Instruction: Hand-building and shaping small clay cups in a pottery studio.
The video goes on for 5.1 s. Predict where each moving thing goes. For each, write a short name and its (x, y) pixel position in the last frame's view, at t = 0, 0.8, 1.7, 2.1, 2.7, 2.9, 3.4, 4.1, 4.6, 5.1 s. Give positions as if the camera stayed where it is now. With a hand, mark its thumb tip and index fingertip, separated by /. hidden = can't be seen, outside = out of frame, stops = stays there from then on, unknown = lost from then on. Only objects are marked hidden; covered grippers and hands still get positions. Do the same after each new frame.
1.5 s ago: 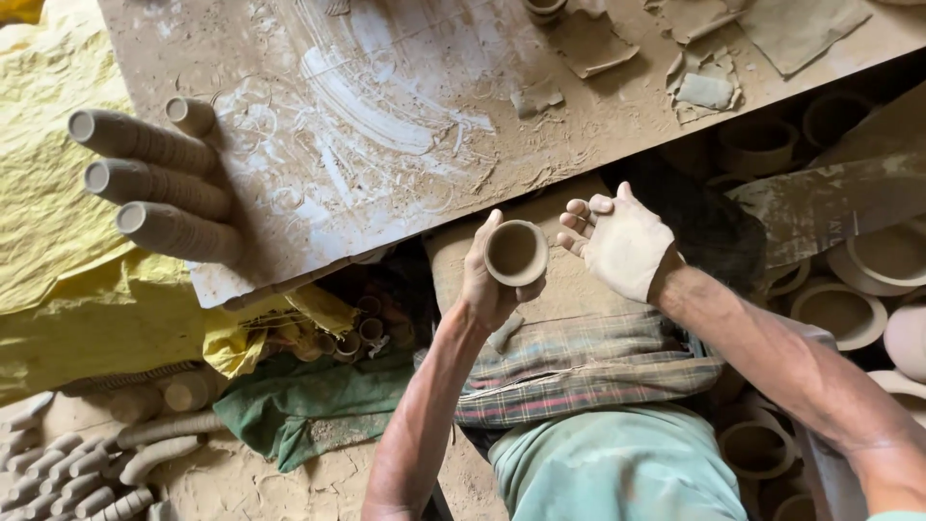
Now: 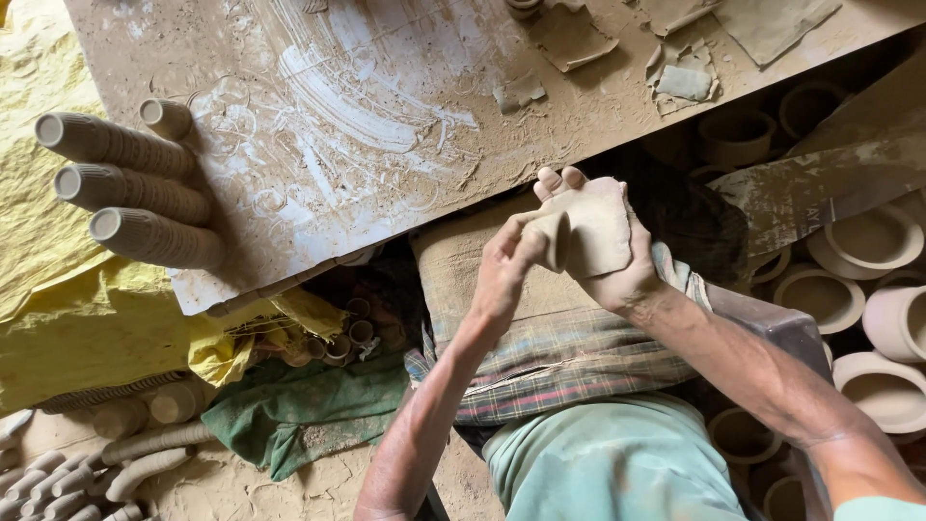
small ribbed clay cup: (547, 240) (563, 233) (564, 231) (567, 235) (568, 236) (569, 236) (582, 234) (579, 238) (589, 241) (577, 245)
flat clay-coated sanding pad: (595, 227) (584, 221) (587, 217) (592, 228) (588, 220) (583, 212) (602, 223) (594, 218) (611, 230) (595, 239)
left hand: (535, 234)/(553, 222) (574, 251)/(558, 201) (579, 259)/(553, 203) (580, 262)/(556, 206) (577, 265)/(564, 210) (580, 267)/(567, 210) (550, 242)/(569, 231) (566, 272)/(581, 234) (587, 267)/(583, 224) (566, 253)/(574, 238)
right hand: (628, 189)/(571, 179) (616, 193)/(563, 164) (603, 210)/(559, 189) (592, 220)/(553, 188) (605, 201)/(563, 177) (597, 209)/(566, 172) (595, 237)/(579, 181) (603, 224)/(566, 188) (609, 249)/(578, 201) (594, 248)/(563, 205)

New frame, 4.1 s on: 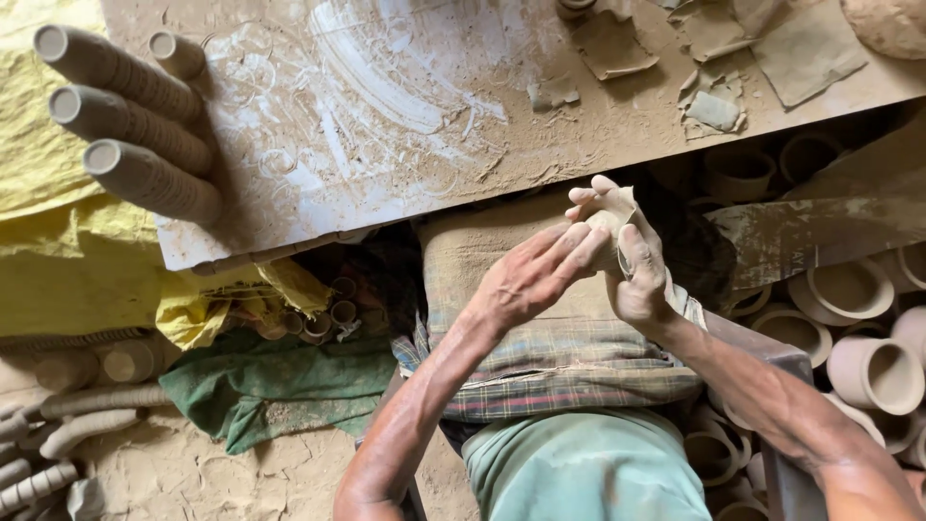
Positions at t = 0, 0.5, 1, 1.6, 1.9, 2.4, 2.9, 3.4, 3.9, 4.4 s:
small ribbed clay cup: (605, 236) (616, 240) (602, 242) (621, 234) (609, 241) (616, 230) (604, 226) (592, 219) stops
flat clay-coated sanding pad: (625, 217) (644, 231) (626, 238) (642, 216) (631, 234) (634, 211) (620, 207) (615, 205) (615, 203) (605, 208)
left hand: (582, 270)/(607, 231) (609, 266)/(607, 222) (588, 250)/(594, 236) (594, 265)/(622, 228) (597, 250)/(615, 249) (595, 268)/(610, 224) (594, 260)/(593, 215) (582, 227)/(583, 214) (588, 263)/(586, 223) (572, 253)/(591, 223)
right hand: (636, 224)/(599, 184) (642, 249)/(612, 198) (626, 246)/(596, 200) (653, 225)/(617, 176) (632, 254)/(611, 199) (640, 228)/(611, 175) (630, 219)/(599, 172) (617, 229)/(591, 174) (621, 218)/(594, 165) (620, 192)/(577, 163)

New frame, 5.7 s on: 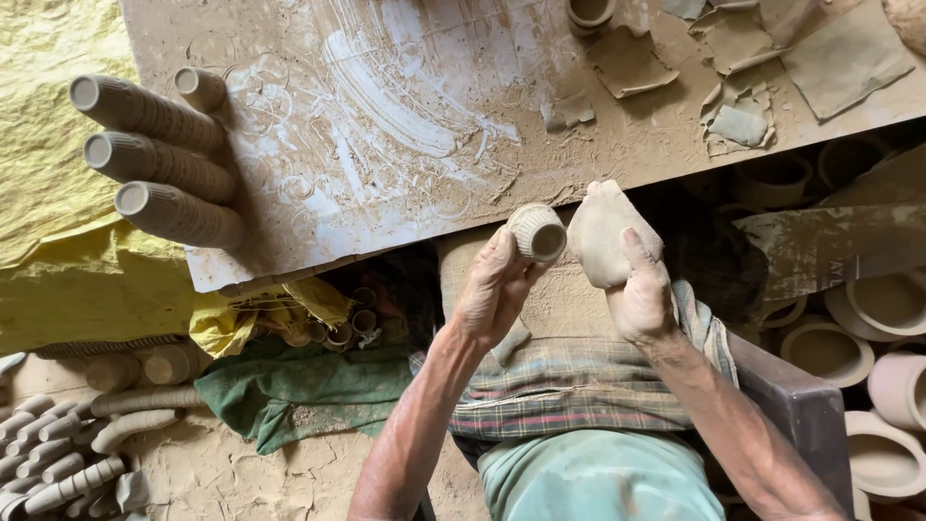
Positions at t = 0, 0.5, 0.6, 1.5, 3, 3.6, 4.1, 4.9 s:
small ribbed clay cup: (537, 233) (552, 242) (547, 236) (527, 220) (530, 211) (518, 211) (528, 210) (529, 219)
flat clay-coated sanding pad: (608, 236) (597, 243) (593, 243) (559, 238) hidden (572, 219) (570, 223) (558, 223)
left hand: (504, 233)/(535, 216) (553, 269)/(560, 232) (555, 267)/(559, 232) (545, 252)/(546, 240) (539, 242)/(544, 229) (520, 230)/(526, 213) stops
right hand: (630, 234)/(612, 203) (613, 236)/(581, 207) (613, 236)/(578, 209) (559, 270)/(557, 206) (557, 239)/(550, 192) (546, 254)/(543, 205) (588, 211)/(564, 182) (561, 208)/(535, 180)

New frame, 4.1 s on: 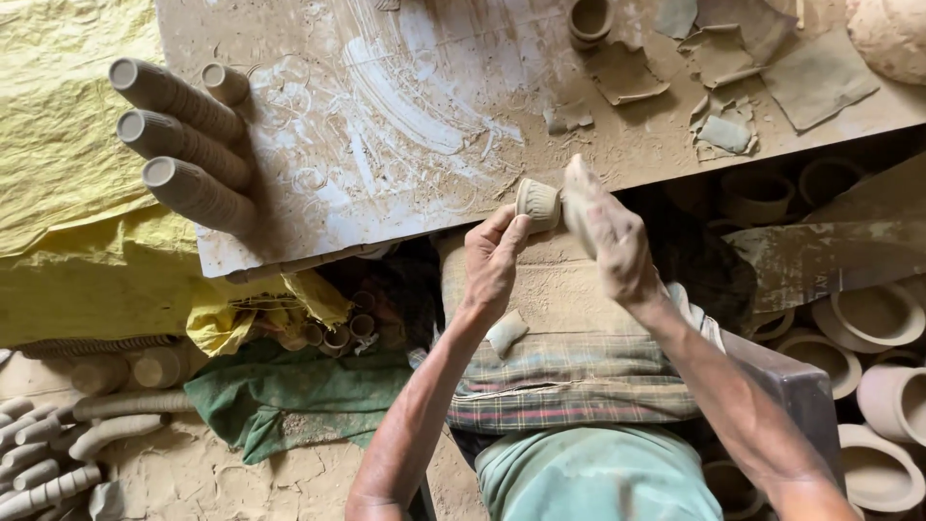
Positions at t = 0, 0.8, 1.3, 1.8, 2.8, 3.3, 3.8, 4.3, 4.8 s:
small ribbed clay cup: (537, 204) (538, 213) (528, 210) (522, 194) (556, 209) (556, 211) (537, 203) (519, 193) (520, 201)
flat clay-coated sanding pad: (577, 217) (566, 216) hidden hidden (580, 182) (579, 213) (566, 208) hidden hidden
left hand: (525, 218)/(539, 204) (526, 219)/(540, 210) (537, 230)/(543, 217) (540, 222)/(541, 206) (554, 239)/(561, 227) (547, 228)/(554, 212) (530, 225)/(536, 202) (522, 224)/(525, 208) (531, 224)/(531, 203)
right hand: (594, 204)/(571, 179) (569, 200)/(544, 177) (547, 231)/(548, 175) (560, 217)/(558, 159) (576, 214)/(564, 167) (598, 174)/(544, 172) (583, 231)/(573, 183) (550, 225)/(543, 177) (551, 206)/(536, 167)

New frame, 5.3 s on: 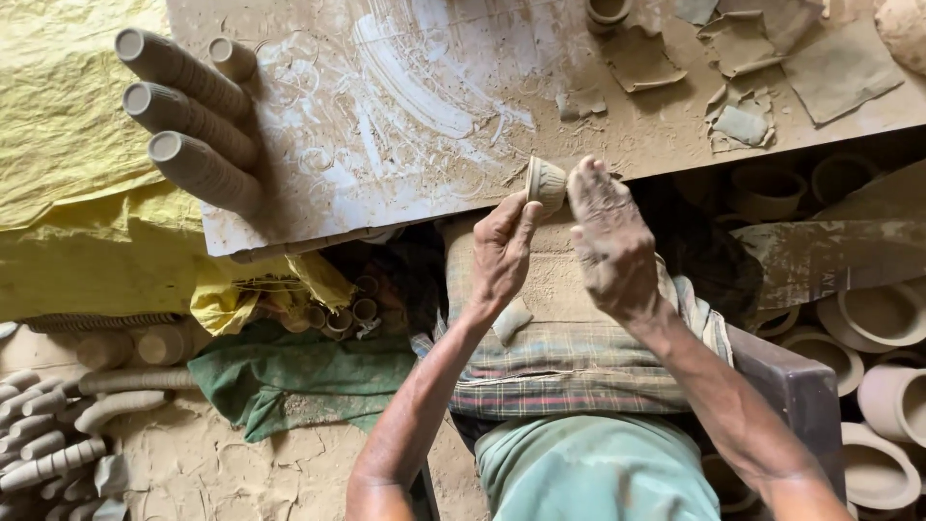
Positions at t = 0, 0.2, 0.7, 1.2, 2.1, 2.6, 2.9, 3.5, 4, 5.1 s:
small ribbed clay cup: (546, 185) (538, 196) (525, 185) (514, 172) (507, 174) (550, 204) (544, 195) (537, 184) (548, 204) (558, 188)
flat clay-coated sanding pad: hidden hidden (580, 182) (588, 212) (531, 203) (563, 175) (581, 193) (562, 173) (569, 186) (563, 160)
left hand: (538, 210)/(546, 191) (539, 214)/(544, 200) (525, 200)/(535, 189) (520, 201)/(526, 195) (519, 199)/(525, 187) (550, 219)/(553, 210) (518, 202)/(538, 192) (550, 223)/(553, 209) (540, 215)/(552, 202) (550, 214)/(554, 199)
right hand: (583, 219)/(578, 171) (554, 203)/(555, 153) (544, 219)/(547, 171) (612, 188)/(580, 180) (557, 198)/(547, 144) (605, 155)/(553, 147) (620, 175)/(572, 162) (569, 200)/(554, 159) (603, 165)/(554, 150) (592, 144)/(550, 126)

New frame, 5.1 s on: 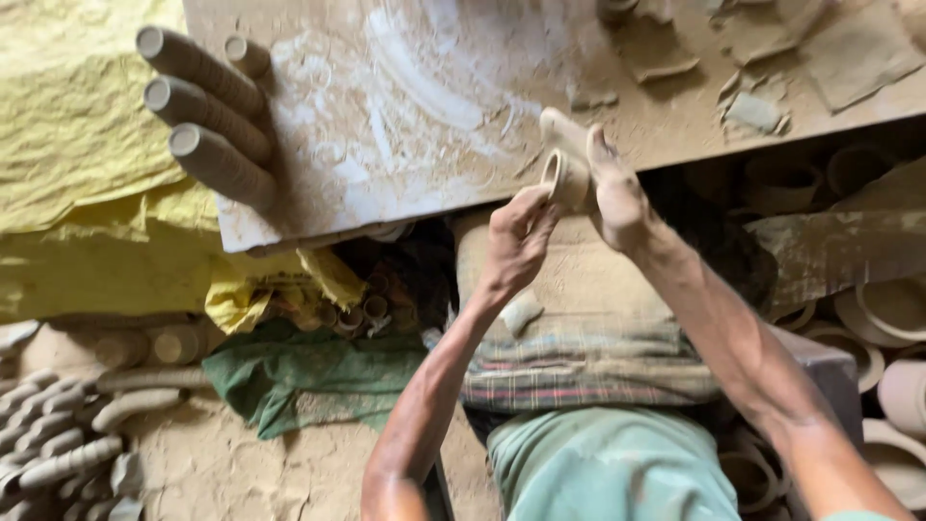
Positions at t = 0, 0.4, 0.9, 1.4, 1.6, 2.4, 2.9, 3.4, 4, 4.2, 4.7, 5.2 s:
small ribbed clay cup: (566, 179) (546, 183) (536, 178) (545, 182) (545, 174) (576, 163) (585, 198) (571, 192) (530, 180) (535, 180) (534, 176) (519, 166)
flat clay-coated sanding pad: (572, 151) (588, 160) (569, 161) (553, 162) (598, 174) (607, 175) (606, 194) (607, 199) (576, 176) (562, 166) (581, 176) hidden
left hand: (558, 205)/(562, 190) (534, 198)/(547, 187) (544, 205)/(545, 188) (542, 204)/(545, 187) (544, 197)/(553, 182) (574, 200)/(584, 178) (558, 207)/(575, 188) (561, 215)/(571, 205) (541, 201)/(543, 183) (538, 202)/(540, 190) (524, 194)/(534, 179) (541, 194)/(544, 184)
right hand: (600, 133)/(558, 117) (631, 149)/(585, 136) (551, 185)/(545, 140) (584, 138)/(553, 153) (639, 140)/(591, 140) (646, 151)/(591, 141) (652, 169)/(594, 159) (633, 192)/(600, 166) (561, 229)/(563, 176) (557, 207)/(554, 155) (586, 192)/(572, 150) (561, 211)/(554, 151)

